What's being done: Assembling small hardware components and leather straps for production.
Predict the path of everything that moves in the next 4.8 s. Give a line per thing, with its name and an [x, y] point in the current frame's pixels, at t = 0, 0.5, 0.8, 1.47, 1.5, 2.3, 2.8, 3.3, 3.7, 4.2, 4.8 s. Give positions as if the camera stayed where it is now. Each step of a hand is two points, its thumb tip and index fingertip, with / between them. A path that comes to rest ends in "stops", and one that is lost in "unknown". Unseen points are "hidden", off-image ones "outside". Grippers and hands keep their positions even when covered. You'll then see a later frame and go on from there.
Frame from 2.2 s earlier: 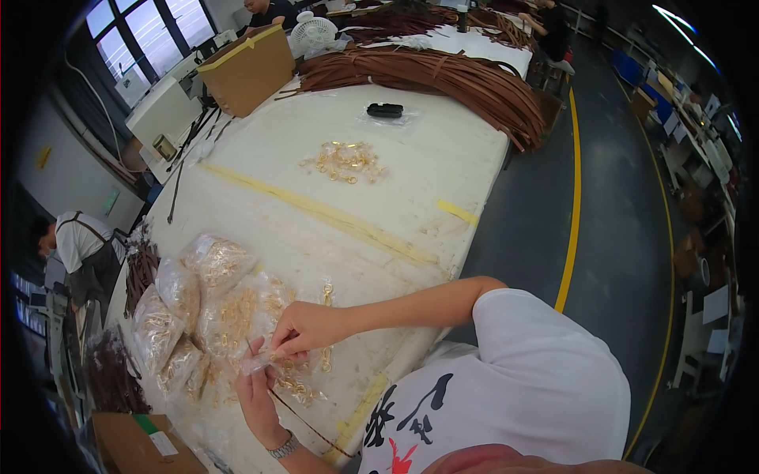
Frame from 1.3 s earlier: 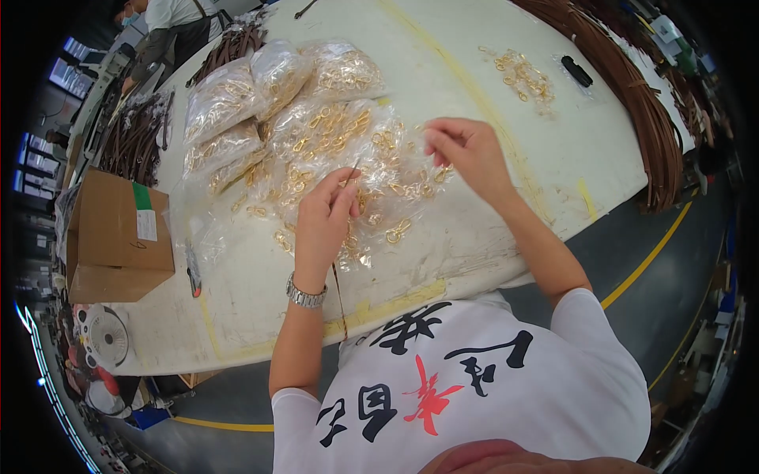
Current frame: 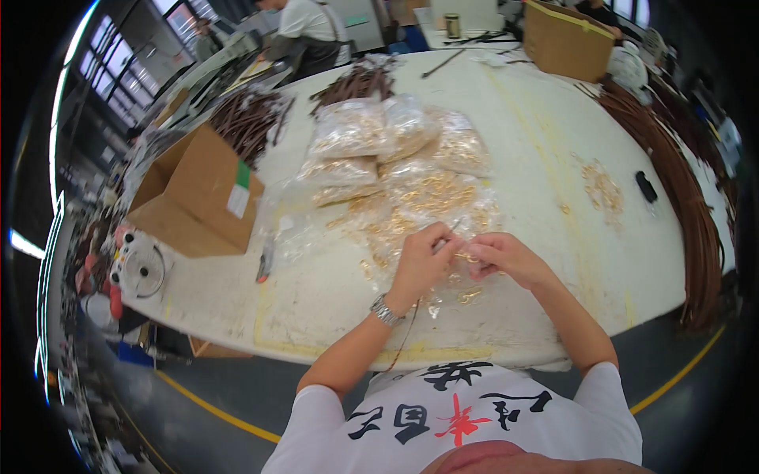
gold swivel clasp: [465, 246] [455, 260] [452, 261] [457, 255] [457, 255] [461, 247] [466, 240] [465, 235] [466, 235] [468, 241] [453, 256]
small clear plastic sleeve: [472, 263] [466, 277] hidden hidden hidden [470, 264] [463, 247] [472, 239] [467, 235] [468, 222] [449, 247]
left hand: [456, 241]/[451, 246] [446, 244]/[440, 252] [441, 245]/[436, 258] [440, 237]/[441, 244] [440, 238]/[441, 244] [443, 238]/[446, 241] [446, 238]/[447, 239] [461, 245]/[465, 246] [460, 243]/[463, 245] [448, 246]/[451, 241] [448, 260]/[450, 254]
right hand: [468, 247]/[464, 257] [454, 264]/[454, 271] [455, 262]/[455, 270] [453, 264]/[454, 272] [453, 265]/[454, 273] [464, 254]/[463, 262] [476, 224]/[460, 229] [477, 219]/[453, 228] [480, 218]/[457, 218] [467, 233]/[456, 210] [461, 265]/[436, 250]

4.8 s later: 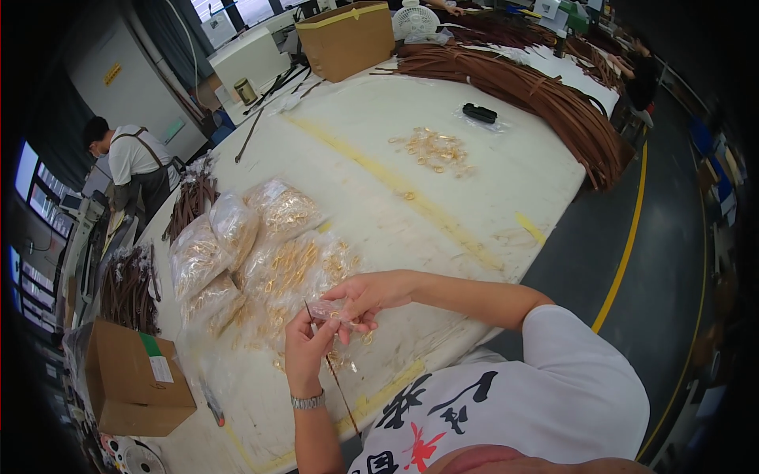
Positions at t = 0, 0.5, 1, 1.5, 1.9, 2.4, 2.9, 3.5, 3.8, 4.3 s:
thin brown leather strap: [331, 367] [337, 366] [333, 367] [328, 368] [330, 371] [337, 373] [329, 372] [328, 367] [316, 361] [316, 363]
gold swivel clasp: [331, 315] [327, 314] [323, 312] [319, 311] [322, 308] [327, 306] [393, 204] [403, 187] stops
small clear plastic sleeve: [323, 310] [315, 312] [309, 315] [312, 312] [317, 308] [327, 307] [392, 205] [403, 187] stops
left hand: [335, 316]/[335, 309] [325, 308]/[323, 310] [322, 307]/[320, 310] [305, 308]/[307, 307] [318, 312]/[321, 297] [329, 311]/[329, 291] [318, 309]/[328, 303] [319, 305]/[329, 302] [297, 301]/[307, 299] [299, 303]/[309, 301]
right hand: [345, 316]/[321, 313] [341, 321]/[340, 313] [344, 320]/[336, 312] [339, 319]/[338, 314] [334, 307]/[336, 315] [337, 307]/[340, 308] [397, 217]/[390, 207] [388, 388]/[371, 410] [358, 294]/[351, 281] [372, 293]/[373, 284]

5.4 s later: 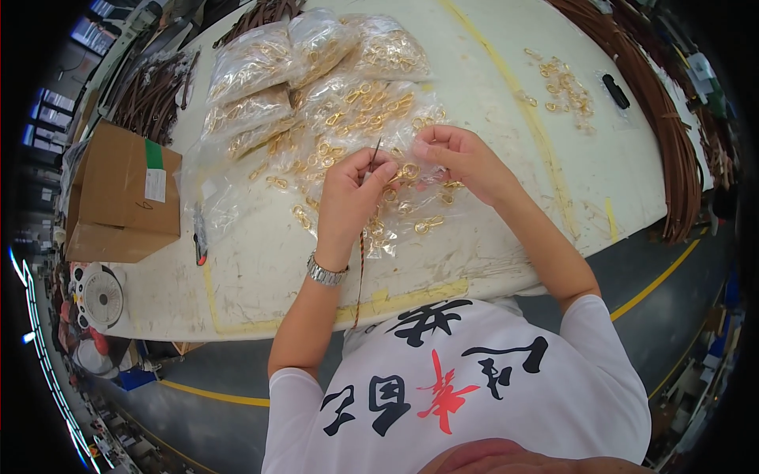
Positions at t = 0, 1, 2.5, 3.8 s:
thin brown leather strap: [362, 241] [361, 245] [386, 244] [369, 245]
small clear plastic sleeve: [419, 148] [430, 154] [413, 160] [371, 172]
left hand: [395, 165]/[397, 168] [395, 163]/[395, 164] [414, 174]/[425, 180] [391, 173]/[387, 175]
right hand: [420, 145]/[416, 147] [415, 166]/[415, 149] [425, 143]/[394, 152] [400, 188]/[408, 184]

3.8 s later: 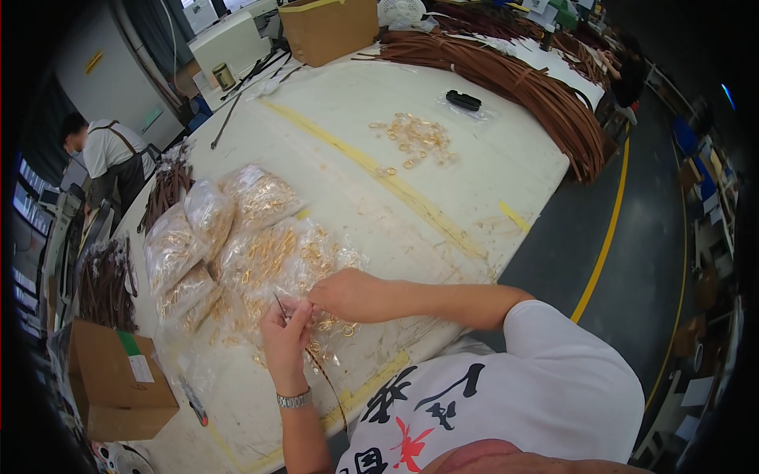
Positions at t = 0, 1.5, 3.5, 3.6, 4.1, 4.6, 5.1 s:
thin brown leather strap: [317, 363] [320, 365] [315, 375] [311, 370] [309, 362] [311, 380] [310, 371]
gold swivel clasp: hidden hidden [303, 298] [306, 299] [300, 281] [311, 301] [312, 292]
small clear plastic sleeve: [291, 308] [304, 300] hidden hidden hidden hidden hidden
small clear plastic sleeve: hidden hidden hidden hidden [312, 292] [332, 319] [333, 307]
left hand: [305, 302]/[303, 305] [310, 303]/[310, 278] [303, 302]/[298, 289] [295, 301]/[292, 294] [294, 294]/[299, 294] [300, 298]/[298, 308] [292, 297]/[292, 296]
right hand: [317, 309]/[324, 303] [311, 293]/[304, 297] [311, 297]/[309, 293] [312, 302]/[306, 298] [310, 281]/[312, 283] [312, 304]/[315, 313] [317, 302]/[325, 309]

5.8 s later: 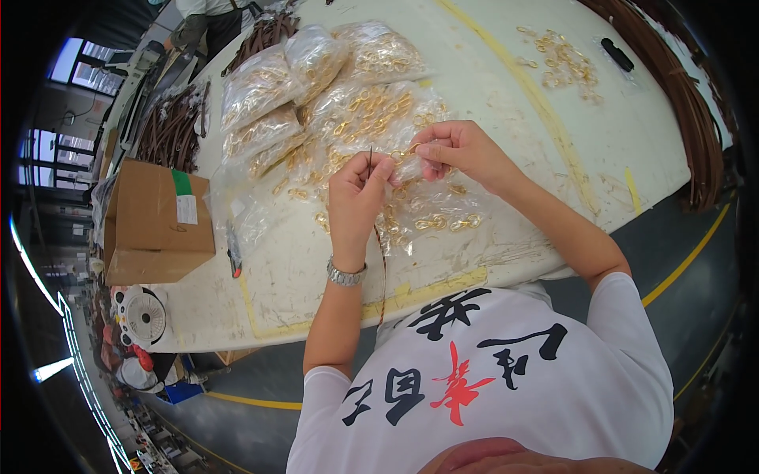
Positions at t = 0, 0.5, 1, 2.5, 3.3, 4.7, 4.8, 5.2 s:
thin brown leather strap: [378, 239] [379, 237] [377, 259] [404, 245] [382, 250] [379, 249] [379, 245] [385, 246]
gold swivel clasp: [403, 154] [397, 154] [418, 180] [409, 166] [403, 171] [412, 161] stops
small clear plastic sleeve: hidden hidden [437, 199] [393, 163] [441, 134] [424, 145] [422, 143] [415, 142]
left hand: [390, 161]/[395, 164] [388, 160]/[392, 163] [410, 186]/[401, 195] [400, 167]/[412, 163] [398, 170]/[412, 153] [402, 169]/[404, 175] [395, 166]/[399, 172] [396, 163]/[401, 171]
right hand: [420, 152]/[414, 154] [428, 139]/[430, 144] [426, 193]/[429, 200] [404, 145]/[393, 165] [446, 111]/[428, 121] [432, 127]/[419, 140] [432, 127]/[417, 139] [425, 132]/[412, 134]

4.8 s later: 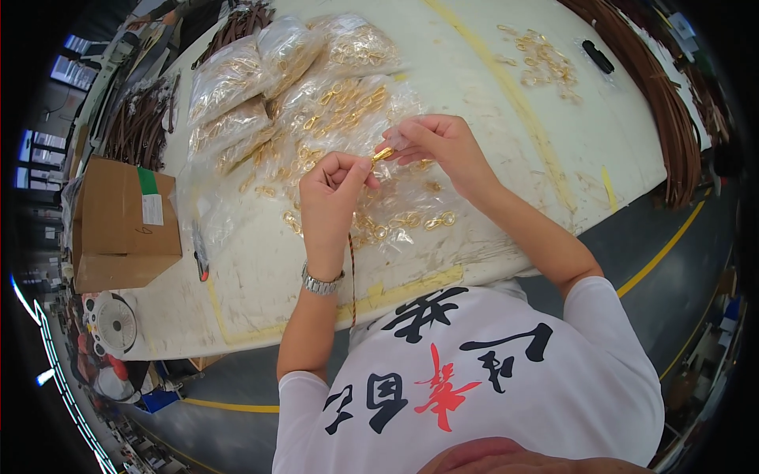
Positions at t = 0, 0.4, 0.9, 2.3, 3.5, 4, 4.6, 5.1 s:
thin brown leather strap: [351, 245] [357, 245] [369, 243] [345, 241] [361, 237] [360, 243] [347, 249] [350, 252]
gold swivel clasp: [382, 154] [383, 152] [372, 148] [372, 178] hidden [381, 163] [369, 166] [378, 178]
small clear plastic sleeve: [396, 139] [388, 137] [376, 137] [369, 162] [364, 165] [357, 161] [345, 171] [368, 178]
left hand: [367, 162]/[371, 169] [368, 159]/[373, 167] [358, 153]/[366, 164] [365, 166]/[372, 172] [366, 161]/[366, 177] [374, 154]/[375, 156] [367, 164]/[365, 172] [375, 176]/[373, 175]
right hand: [407, 122]/[390, 134] [400, 127]/[385, 129] [385, 140]/[372, 134] [385, 176]/[364, 153] [379, 178]/[386, 174] [393, 170]/[395, 174] [387, 173]/[382, 169] [388, 177]/[381, 196]

